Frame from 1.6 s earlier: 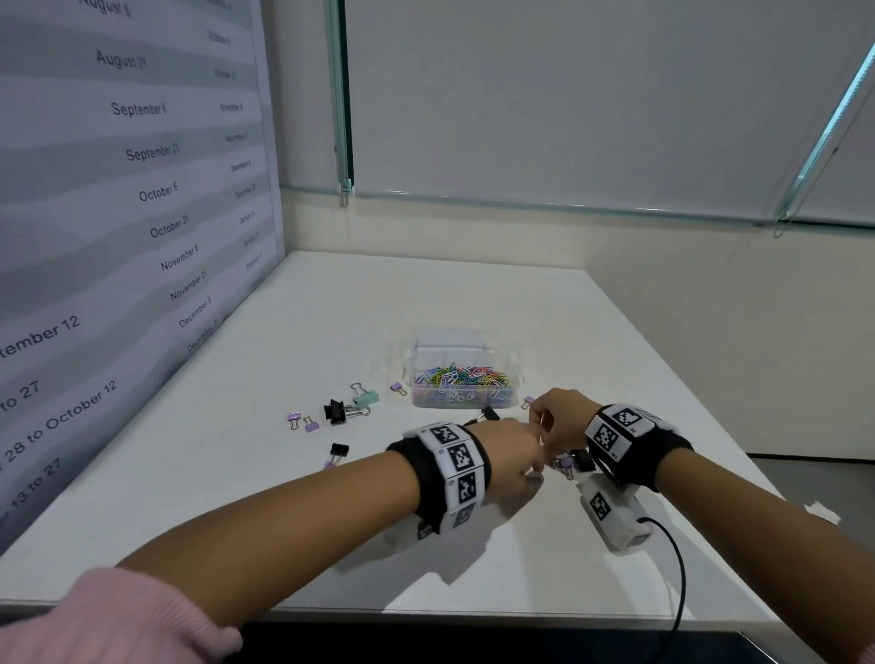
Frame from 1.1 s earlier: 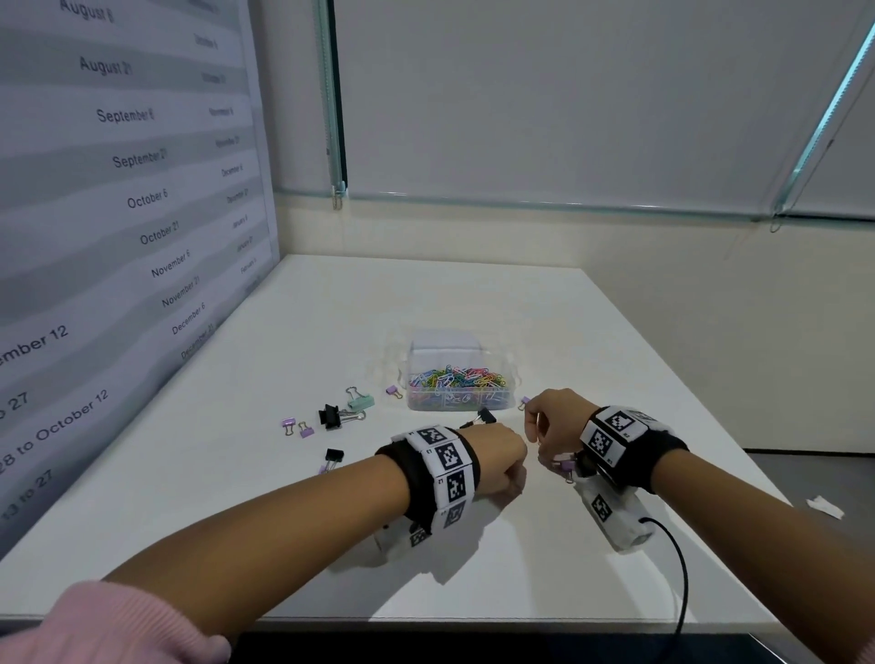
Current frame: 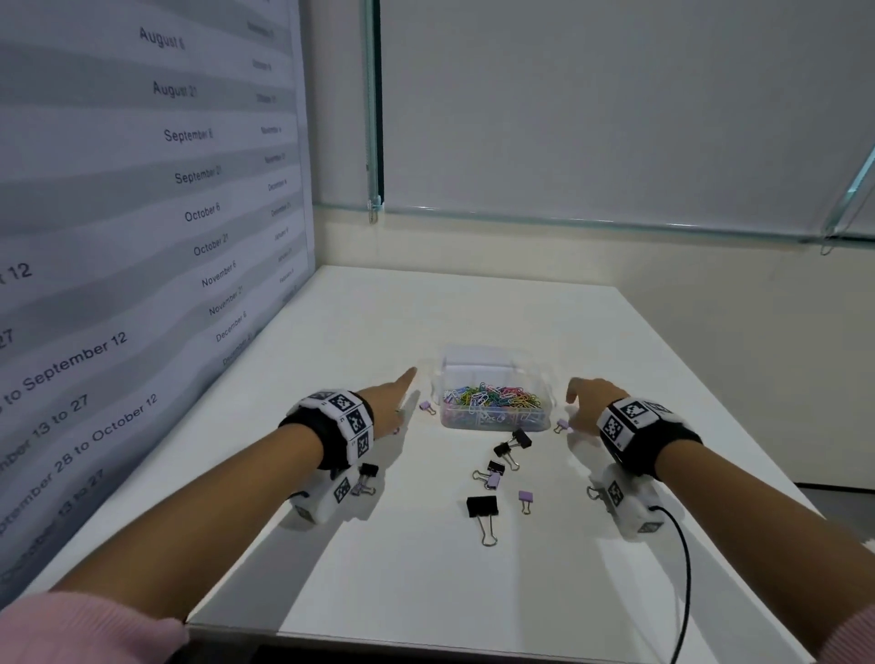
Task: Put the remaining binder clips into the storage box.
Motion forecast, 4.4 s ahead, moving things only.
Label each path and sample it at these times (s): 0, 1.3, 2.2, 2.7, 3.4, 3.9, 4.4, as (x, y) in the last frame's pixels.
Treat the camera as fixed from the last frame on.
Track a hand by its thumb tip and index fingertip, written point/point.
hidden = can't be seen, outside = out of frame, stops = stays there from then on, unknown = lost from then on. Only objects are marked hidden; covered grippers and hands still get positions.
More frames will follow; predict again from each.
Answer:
mint green binder clip: (397, 417) (397, 417) (475, 491) (456, 509) stops
large black binder clip: hidden (391, 475) hidden hidden (438, 449) (448, 387) (456, 334)
large black binder clip: (483, 508) (483, 508) (489, 514) (510, 495) hidden hidden (555, 471)
small black binder clip: (368, 472) (379, 493) hidden hidden (409, 513) stops
small purple binder clip: hidden (352, 455) hidden hidden hidden (419, 452) (419, 452)
small purple binder clip: hidden (371, 500) hidden hidden hidden hidden (489, 478)
left hand: (401, 413)/(412, 368) (358, 501)/(373, 443) (448, 506)/(449, 470) (431, 481)/(442, 469) (419, 450)/(422, 457) (425, 435)/(439, 437) (463, 347)/(469, 337)
right hand: (570, 420)/(570, 403) (555, 517)/(537, 460) (491, 516)/(486, 486) (503, 487)/(503, 470) (510, 534)/(482, 493) (514, 495)/(497, 476) (510, 358)/(503, 353)

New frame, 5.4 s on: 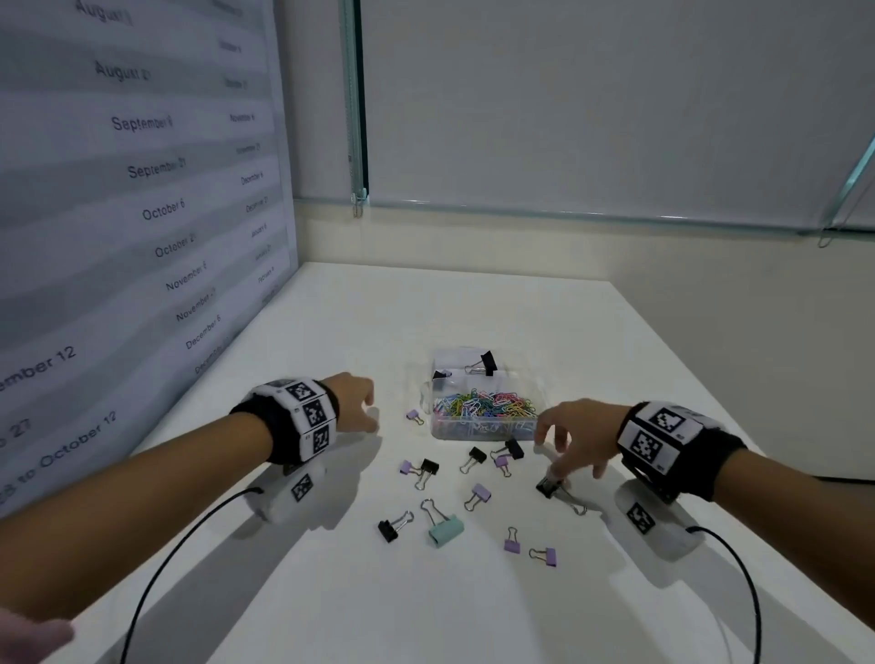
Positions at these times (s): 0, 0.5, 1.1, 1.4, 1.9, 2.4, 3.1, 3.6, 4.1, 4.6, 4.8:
mint green binder clip: (444, 530) (444, 530) (444, 530) (444, 530) (444, 530) (444, 530) (444, 530) (444, 530) (444, 530) (469, 520) (476, 521)
large black binder clip: (550, 486) (489, 457) (473, 486) (486, 445) (504, 384) (519, 334) (506, 369) stops
small black binder clip: (388, 530) (388, 530) (388, 530) (388, 530) (388, 530) (388, 530) (388, 530) (388, 530) (388, 530) (439, 519) (431, 518)
small black binder clip: (429, 468) (429, 468) (421, 504) (422, 512) hidden hidden hidden hidden hidden hidden hidden
small black binder clip: (477, 456) (471, 463) (453, 516) (458, 519) (458, 519) (458, 519) (458, 519) (458, 519) (458, 519) (475, 517) (482, 516)
small purple binder clip: (413, 415) (413, 415) (413, 415) (413, 415) (413, 415) (413, 415) (413, 415) (402, 469) (406, 480) hidden hidden
small purple binder clip: (406, 467) (387, 484) (392, 481) (395, 479) (399, 476) (399, 476) (399, 476) (397, 479) (391, 499) hidden hidden
small purple binder clip: (480, 494) (480, 494) (480, 494) (480, 494) (480, 494) (480, 494) (480, 494) (430, 501) (375, 508) hidden hidden
small purple binder clip: (500, 463) (488, 485) (471, 516) (485, 515) (508, 513) (508, 513) (508, 513) (508, 513) (518, 532) hidden hidden
small purple binder clip: (511, 545) (511, 545) (511, 545) (511, 545) (511, 545) (511, 545) (511, 545) (511, 545) (511, 545) (481, 565) (490, 565)
left hand: (375, 422)/(368, 399) (403, 470)/(411, 436) (414, 528)/(433, 502) (414, 525)/(430, 515) (433, 445)/(440, 442) (443, 352)/(467, 351) (403, 400)/(405, 387) (413, 525)/(424, 469) (391, 576)/(393, 483) (442, 532)/(443, 502) (431, 519)/(439, 512)
right hand: (548, 475)/(539, 447) (500, 488)/(472, 455) (467, 530)/(455, 498) (507, 542)/(497, 517) (504, 465)/(514, 463) (510, 343)/(509, 340) (520, 376)/(514, 388) (529, 527)/(495, 503) (520, 597)/(488, 496) (457, 543)/(455, 516) (477, 540)/(482, 524)

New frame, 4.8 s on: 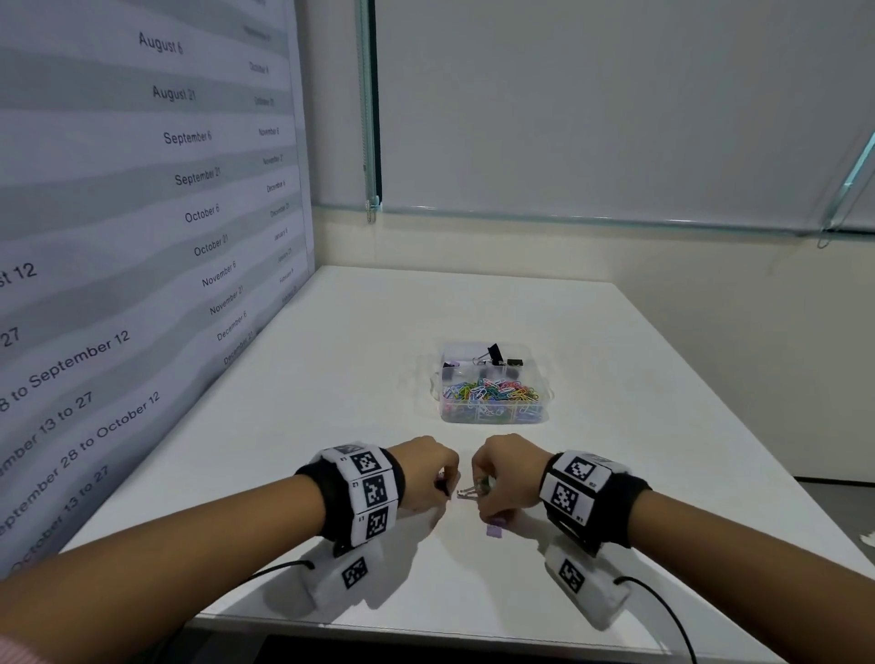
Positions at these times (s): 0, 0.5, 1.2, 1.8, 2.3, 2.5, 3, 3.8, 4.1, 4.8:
mint green binder clip: (483, 489) (498, 467) (478, 454) (492, 365) stops
small black binder clip: (442, 483) (443, 474) (455, 327) hidden hidden hidden hidden hidden hidden hidden
small black binder clip: (488, 488) (503, 487) (507, 485) (507, 485) (506, 486) (520, 503) (520, 509) (547, 463) hidden hidden
small purple binder clip: (536, 516) (536, 516) (536, 516) (536, 516) (536, 516) (516, 515) (515, 522) (535, 517) stops
left hand: (442, 489)/(449, 485) (445, 487)/(444, 470) (456, 340)/(459, 335) (464, 399)/(475, 395) (453, 494)/(452, 484) (457, 476)/(459, 472) (516, 545)/(494, 502) (485, 457)/(479, 468) (468, 350)/(464, 360) (515, 463)/(522, 457)
right hand: (483, 509)/(488, 493) (509, 472)/(513, 461) (483, 453)/(472, 437) (513, 365)/(508, 365) (523, 524)/(493, 479) (515, 521)/(511, 499) (510, 531)/(503, 501) (553, 494)/(546, 493) (526, 371)/(527, 370) (526, 368)/(518, 371)

